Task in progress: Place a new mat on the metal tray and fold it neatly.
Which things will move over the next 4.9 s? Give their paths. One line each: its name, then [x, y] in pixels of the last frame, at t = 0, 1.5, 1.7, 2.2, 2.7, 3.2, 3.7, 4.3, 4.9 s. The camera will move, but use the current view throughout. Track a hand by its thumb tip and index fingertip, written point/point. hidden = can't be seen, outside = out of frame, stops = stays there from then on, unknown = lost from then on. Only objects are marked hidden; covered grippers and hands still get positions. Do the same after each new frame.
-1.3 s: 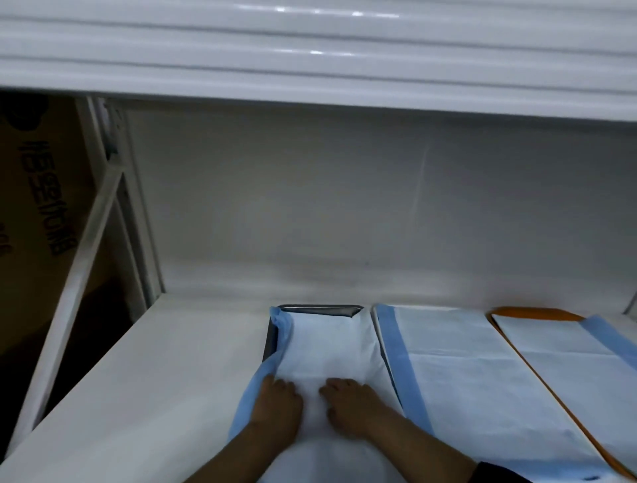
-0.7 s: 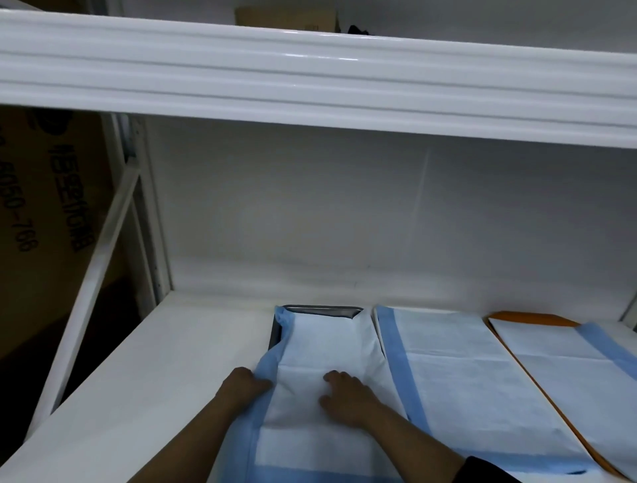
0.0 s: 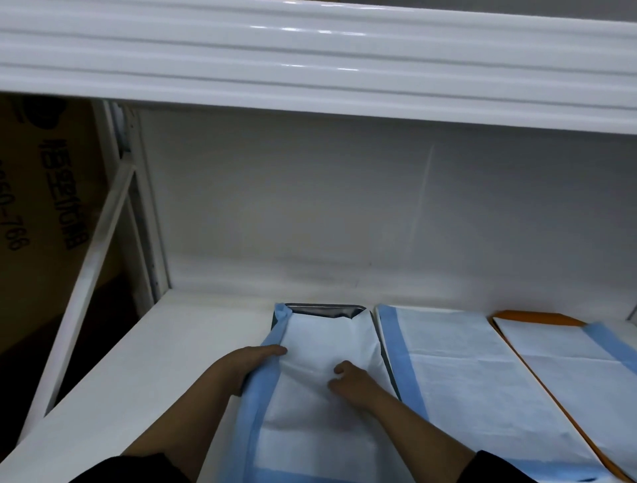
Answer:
light blue mat with blue border: [318, 393] [322, 376] [321, 377] [336, 353] [339, 358] [343, 365] [342, 366] [321, 373] [317, 380]
left hand: [291, 353]/[277, 367] [300, 320]/[299, 328] [296, 325]/[295, 335] [306, 325]/[311, 330] [305, 329]/[303, 337] [315, 326]/[319, 322] [308, 337]/[315, 337] [286, 360]/[279, 360] [272, 363]/[272, 366]
right hand: [330, 380]/[334, 366] [318, 315]/[314, 318] [322, 305]/[321, 294] [311, 258]/[307, 271] [331, 274]/[334, 273] [339, 280]/[328, 280] [331, 297]/[316, 298] [311, 305]/[303, 300] [326, 345]/[316, 324]

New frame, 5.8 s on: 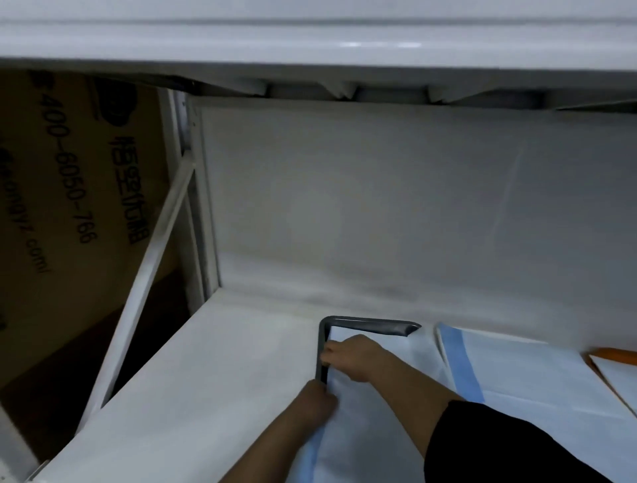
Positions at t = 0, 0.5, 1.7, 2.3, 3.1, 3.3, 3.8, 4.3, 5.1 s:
light blue mat with blue border: [368, 408] [366, 408] [407, 470] [417, 468] [404, 463] [402, 457] [397, 460] [407, 467] [402, 437]
left hand: [328, 396]/[335, 404] [329, 408]/[329, 412] [339, 470]/outside outside outside [322, 478]/outside [323, 473]/outside [319, 482]/[338, 465] [329, 444]/[337, 413]
right hand: [348, 356]/[326, 349] [346, 359]/[338, 356] [430, 429]/[422, 418] [497, 462]/[501, 434] outside/[481, 477] [499, 478]/[483, 461] [486, 475]/[496, 444] outside outside/[472, 447]

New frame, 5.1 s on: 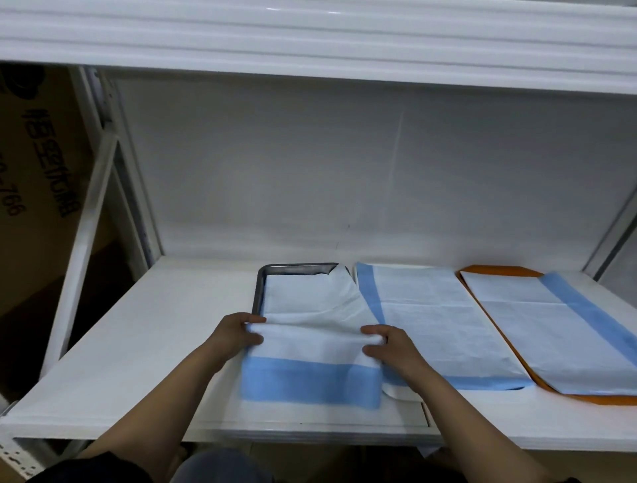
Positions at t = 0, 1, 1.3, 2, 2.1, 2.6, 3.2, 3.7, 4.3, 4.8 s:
light blue mat with blue border: [312, 331] [311, 324] [312, 322] [317, 300] [317, 301] [312, 318] [312, 315] stops
left hand: [259, 343]/[265, 324] [263, 326]/[261, 326] [255, 326]/[266, 318] [265, 289]/[265, 292] [264, 298]/[263, 299] [267, 353]/[248, 342] [259, 338]/[256, 323] [262, 358]/[277, 346] [286, 384]/[281, 373] [283, 349]/[290, 349]
right hand: [365, 349]/[360, 330] [364, 325]/[362, 322] [365, 325]/[361, 321] [374, 291]/[375, 298] [371, 296]/[378, 305] [374, 351]/[381, 325] [369, 329]/[370, 311] [351, 336]/[345, 329] [352, 374]/[351, 357] [344, 343]/[348, 321]

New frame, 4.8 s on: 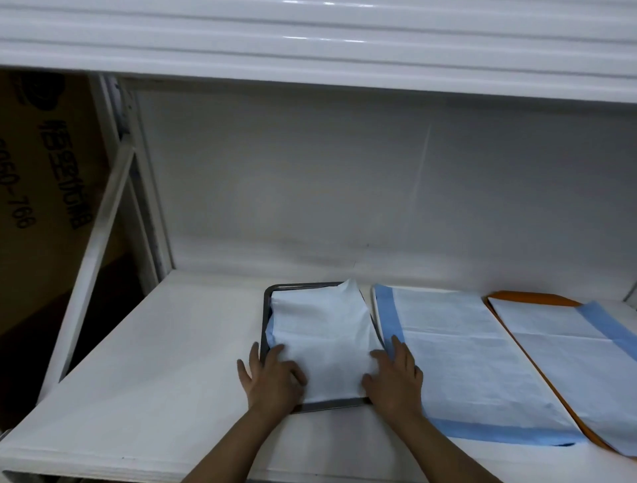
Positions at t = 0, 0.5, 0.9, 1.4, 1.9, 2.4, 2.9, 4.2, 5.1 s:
light blue mat with blue border: [324, 343] [322, 342] [320, 343] [317, 343] [315, 352] [322, 354] [322, 351] [328, 339] [328, 345]
left hand: [297, 382]/[304, 382] [314, 363]/[305, 331] [295, 388]/[271, 368] [288, 385]/[275, 373] [279, 344]/[265, 347] [265, 345]/[263, 356] [278, 345]/[267, 352] [297, 388]/[274, 369] [283, 318]/[276, 311]
right hand: [364, 378]/[369, 352] [333, 344]/[335, 339] [293, 311]/[268, 300] [284, 310]/[274, 306] [289, 304]/[285, 308] [299, 298]/[292, 298] [297, 295]/[295, 282] [284, 307]/[294, 306] [363, 304]/[380, 284]

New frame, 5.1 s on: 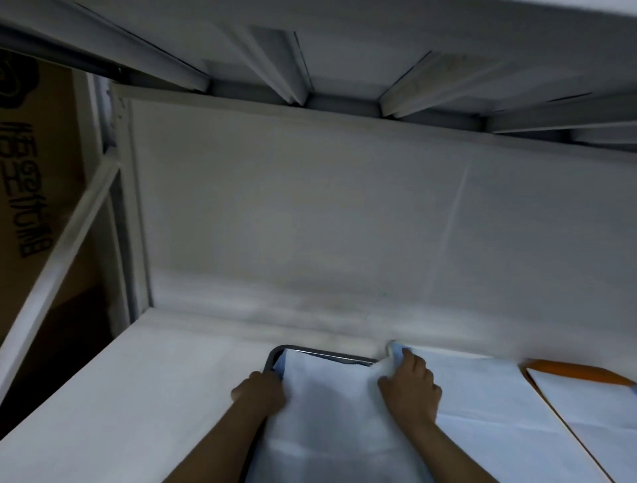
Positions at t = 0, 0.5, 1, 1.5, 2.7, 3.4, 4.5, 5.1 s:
light blue mat with blue border: [336, 433] [335, 429] [327, 421] [323, 418] [327, 433] [326, 423] [332, 459] [337, 470]
left hand: [279, 390]/[270, 377] [282, 372]/[277, 365] [281, 363]/[279, 362] [274, 353]/[282, 343] [327, 431]/[315, 388] [318, 432]/[316, 413] outside/[309, 474] outside
right hand: [383, 377]/[403, 351] [385, 372]/[388, 368] [387, 374]/[389, 367] [377, 367]/[378, 358] [336, 428]/[347, 421] [342, 418]/[339, 403] outside/[346, 461] outside

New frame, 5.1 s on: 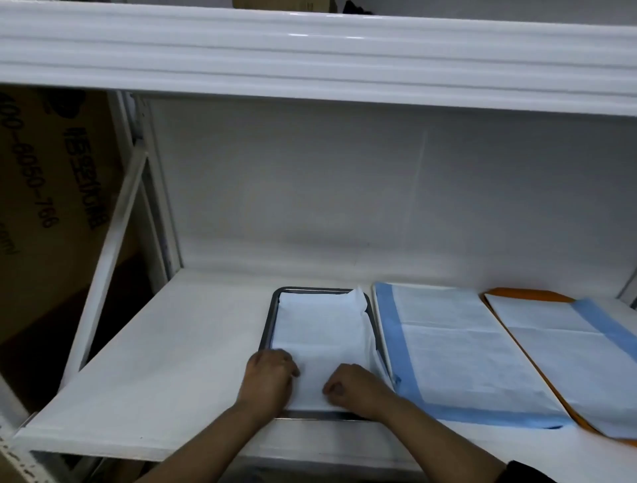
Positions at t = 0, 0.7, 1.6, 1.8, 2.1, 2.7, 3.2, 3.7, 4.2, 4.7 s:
left hand: [281, 413]/[296, 394] [255, 387]/[259, 391] [257, 387]/[256, 396] [258, 388]/[258, 394] [257, 378]/[255, 378] [282, 378]/[285, 346] [279, 379]/[279, 352] [263, 371]/[250, 367] [265, 352]/[260, 356] [269, 346]/[261, 345]
right hand: [328, 389]/[322, 386] [265, 400]/[269, 383] [266, 400]/[267, 395] [271, 390]/[270, 389] [276, 389]/[269, 395] [357, 379]/[344, 350] [375, 388]/[375, 368] [394, 351]/[395, 366] [379, 353]/[386, 356] [380, 349]/[387, 360]

